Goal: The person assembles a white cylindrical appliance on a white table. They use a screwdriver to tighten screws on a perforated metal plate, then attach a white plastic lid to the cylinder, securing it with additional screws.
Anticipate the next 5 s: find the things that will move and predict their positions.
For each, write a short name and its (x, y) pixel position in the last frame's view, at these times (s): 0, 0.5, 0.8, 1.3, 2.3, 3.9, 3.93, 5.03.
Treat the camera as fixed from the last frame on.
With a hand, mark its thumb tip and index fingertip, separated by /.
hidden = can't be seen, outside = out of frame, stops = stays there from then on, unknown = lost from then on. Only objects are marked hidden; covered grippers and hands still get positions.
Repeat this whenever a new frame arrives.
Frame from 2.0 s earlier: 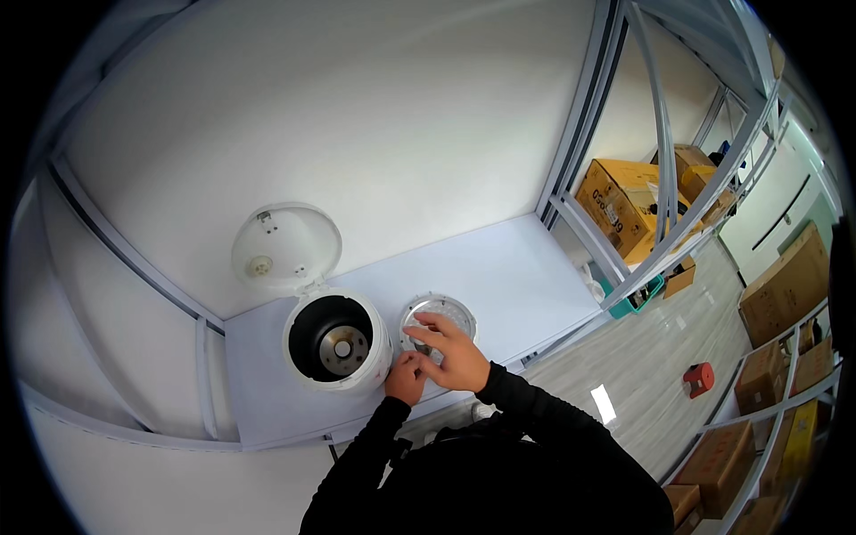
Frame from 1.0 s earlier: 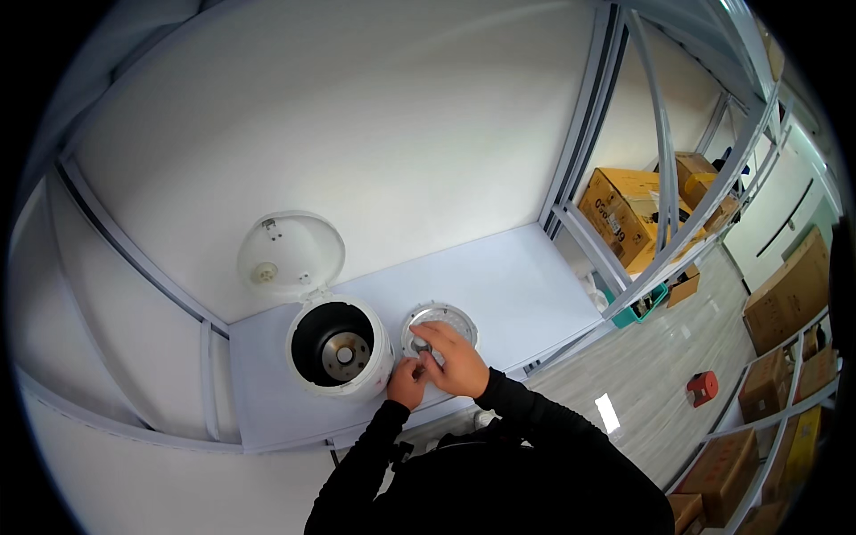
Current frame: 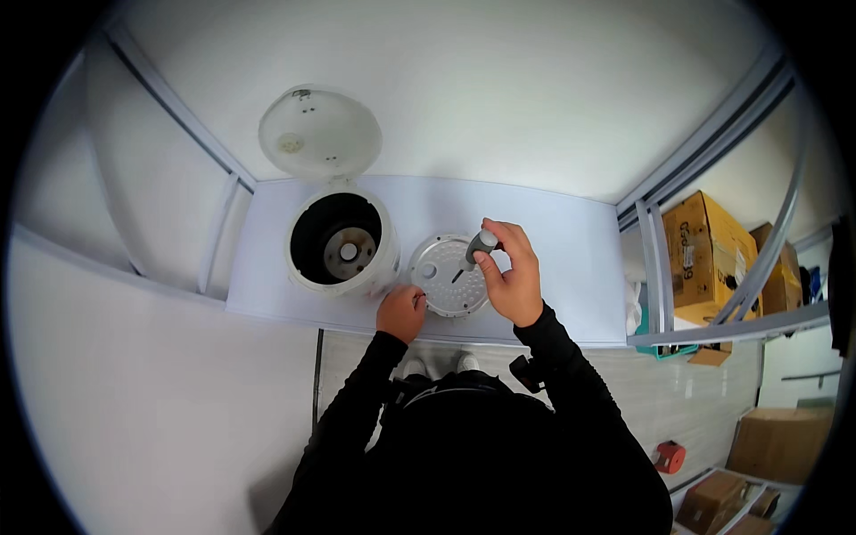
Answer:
gray-handled screwdriver: (475, 253) (471, 252) (481, 252) (484, 251) (479, 252) (444, 270) (443, 271) (427, 263)
left hand: (423, 298)/(419, 296) (426, 298)/(420, 301) (429, 298)/(422, 299) (429, 299)/(422, 297) (420, 288)/(409, 279) (438, 294)/(426, 286) stops
right hand: (479, 254)/(485, 222) (476, 254)/(474, 221) (486, 253)/(485, 221) (488, 252)/(487, 220) (483, 254)/(487, 222) (443, 277)/(451, 254) (443, 277)/(450, 254) (435, 268)/(418, 241)

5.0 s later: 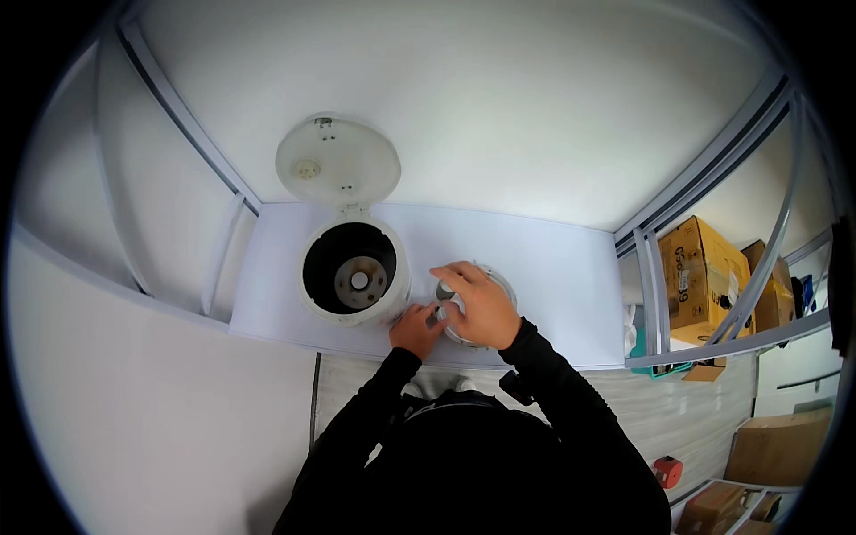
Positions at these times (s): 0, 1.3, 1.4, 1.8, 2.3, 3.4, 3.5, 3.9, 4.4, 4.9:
gray-handled screwdriver: (443, 294) (439, 296) (439, 297) (440, 296) (445, 296) (451, 298) (454, 297) (455, 295) (456, 290) (473, 285)
right hand: (449, 299)/(435, 273) (442, 300)/(435, 275) (440, 301)/(434, 277) (444, 298)/(440, 275) (439, 300)/(442, 276) (450, 301)/(450, 274) (450, 298)/(452, 272) (452, 299)/(451, 269) (455, 294)/(455, 266) (476, 288)/(480, 260)

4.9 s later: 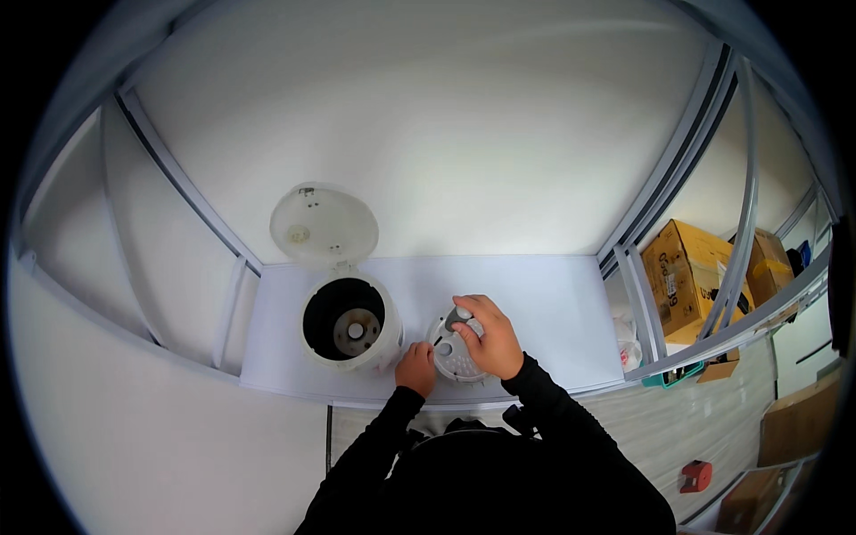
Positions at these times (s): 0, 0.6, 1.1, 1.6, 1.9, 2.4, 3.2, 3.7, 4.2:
gray-handled screwdriver: (453, 322) (461, 324) (474, 325) (484, 320) (486, 312) (461, 305) (445, 301) stops
left hand: (432, 353)/(429, 350) (442, 361)/(437, 359) (441, 361)/(434, 356) (446, 352)/(434, 337) (449, 349)/(439, 328) (453, 350)/(445, 330) stops
right hand: (457, 325)/(457, 299) (465, 328)/(464, 303) (476, 328)/(477, 302) (481, 328)/(490, 306) (480, 317)/(489, 298) (458, 311)/(463, 293) (435, 306)/(443, 282) (438, 301)/(431, 275) (436, 299)/(430, 275)

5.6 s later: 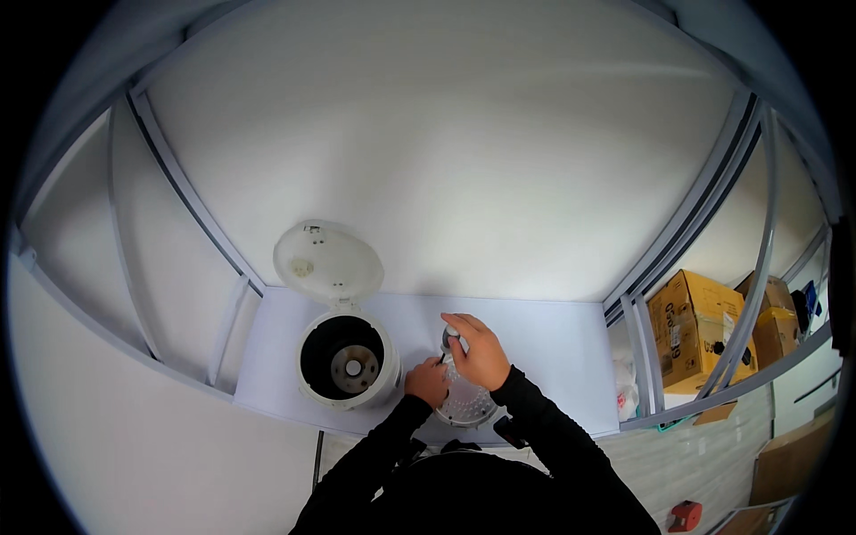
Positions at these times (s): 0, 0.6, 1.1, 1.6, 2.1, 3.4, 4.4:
gray-handled screwdriver: (448, 340) (450, 336) (446, 336) (448, 336) (461, 329) (508, 355) (507, 391)
left hand: (446, 381)/(443, 372) (442, 371)/(439, 369) (439, 364)/(434, 363) (441, 364)/(437, 356) (442, 361)/(439, 360) (442, 369)/(440, 366) (456, 429)/(430, 379)
right hand: (444, 341)/(442, 320) (448, 341)/(444, 316) (449, 343)/(444, 312) (450, 341)/(445, 314) (465, 332)/(463, 304) (495, 357)/(505, 326) (501, 395)/(493, 378)

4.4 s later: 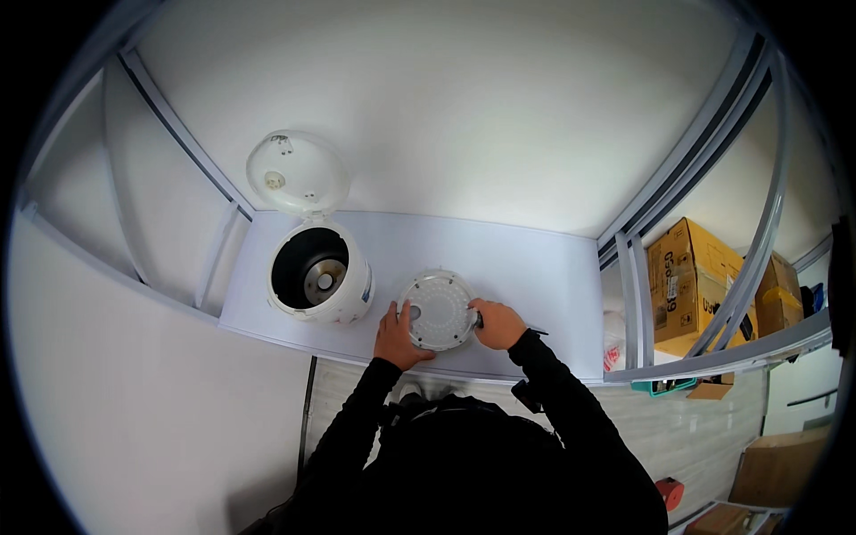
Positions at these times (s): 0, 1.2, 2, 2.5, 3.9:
gray-handled screwdriver: (487, 320) (475, 326) (537, 332) (531, 330) (329, 315)
round perforated metal plate: (439, 310) (433, 310) (499, 317) stops
left hand: (431, 355)/(407, 301) (422, 353)/(408, 300) (492, 361)/(476, 313) (493, 361)/(475, 319) (291, 260)/(282, 243)
right hand: (480, 324)/(472, 305) (469, 331)/(469, 312) (529, 338)/(532, 320) (529, 337)/(528, 320) (329, 322)/(318, 294)

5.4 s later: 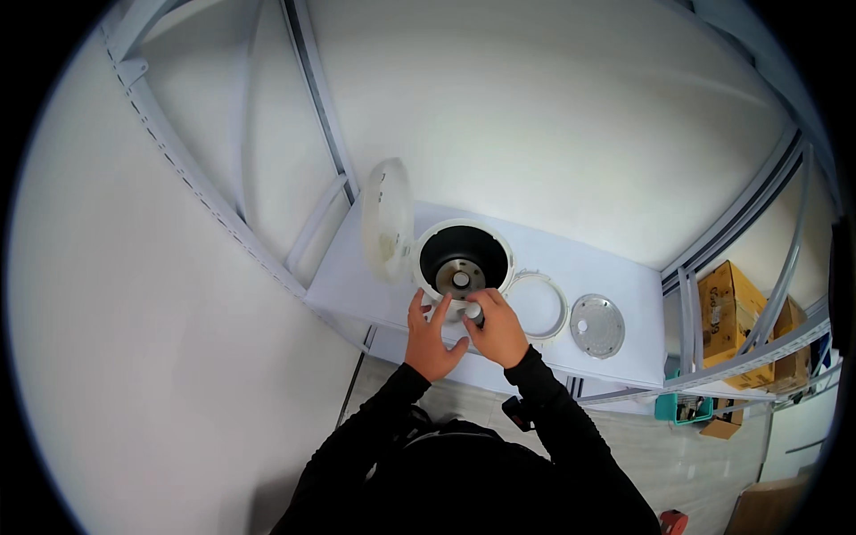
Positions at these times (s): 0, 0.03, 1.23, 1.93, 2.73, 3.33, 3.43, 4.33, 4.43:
gray-handled screwdriver: (475, 314) (473, 316) (424, 263) (423, 259) (423, 263) (422, 262) (424, 261) (452, 268) (454, 273)
white rice cooker with hinged lid: (463, 266) (462, 266) (451, 253) stops
white steam valve cap: hidden hidden (383, 250) (384, 252) (382, 253) (382, 252) (383, 253) (362, 261) (362, 268)
off-white steam valve body: (387, 249) (387, 247) hidden hidden hidden hidden hidden (424, 242) (425, 246)
left hand: (460, 339)/(446, 296) (460, 340)/(445, 296) (383, 262)/(384, 239) (384, 262)/(384, 244) (380, 263)/(381, 246) (379, 258)/(382, 246) (379, 259)/(382, 246) (353, 270)/(355, 246) (354, 276)/(359, 251)
right hand: (470, 319)/(471, 299) (466, 323)/(467, 303) (403, 261)/(407, 242) (401, 261)/(400, 242) (401, 265)/(400, 244) (400, 263)/(400, 243) (401, 262)/(402, 243) (427, 255)/(437, 240) (431, 260)/(440, 244)

